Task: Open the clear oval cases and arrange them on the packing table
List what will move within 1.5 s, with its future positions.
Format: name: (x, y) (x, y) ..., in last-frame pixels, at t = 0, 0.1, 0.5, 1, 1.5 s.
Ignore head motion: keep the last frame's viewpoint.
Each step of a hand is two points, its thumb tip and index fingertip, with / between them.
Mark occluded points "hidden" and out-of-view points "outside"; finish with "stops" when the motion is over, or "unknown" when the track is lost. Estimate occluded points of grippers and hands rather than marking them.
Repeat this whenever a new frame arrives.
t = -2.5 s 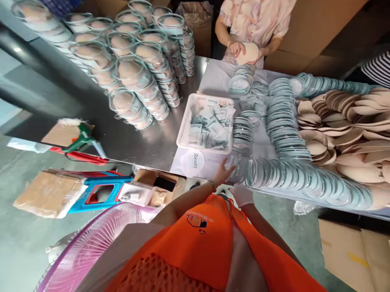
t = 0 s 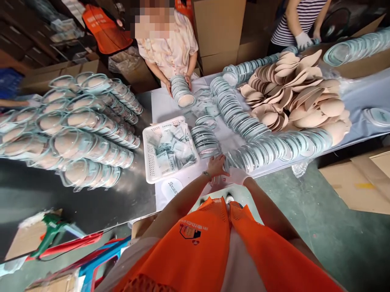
small stack of clear oval cases: (232, 162) (232, 160) (233, 161) (234, 161) (216, 164)
left hand: (229, 173)/(226, 156) (229, 171)/(225, 155) (231, 175)/(229, 155) (231, 173)/(229, 154) (204, 164)/(203, 159)

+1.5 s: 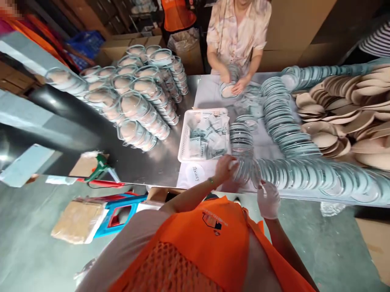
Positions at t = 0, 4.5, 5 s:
clear oval case with white label: (195, 173) (245, 186) (254, 181)
small stack of clear oval cases: (246, 170) (252, 178) (261, 176)
right hand: (260, 186)/(258, 185) (242, 211)/(238, 197) (260, 202)/(260, 187)

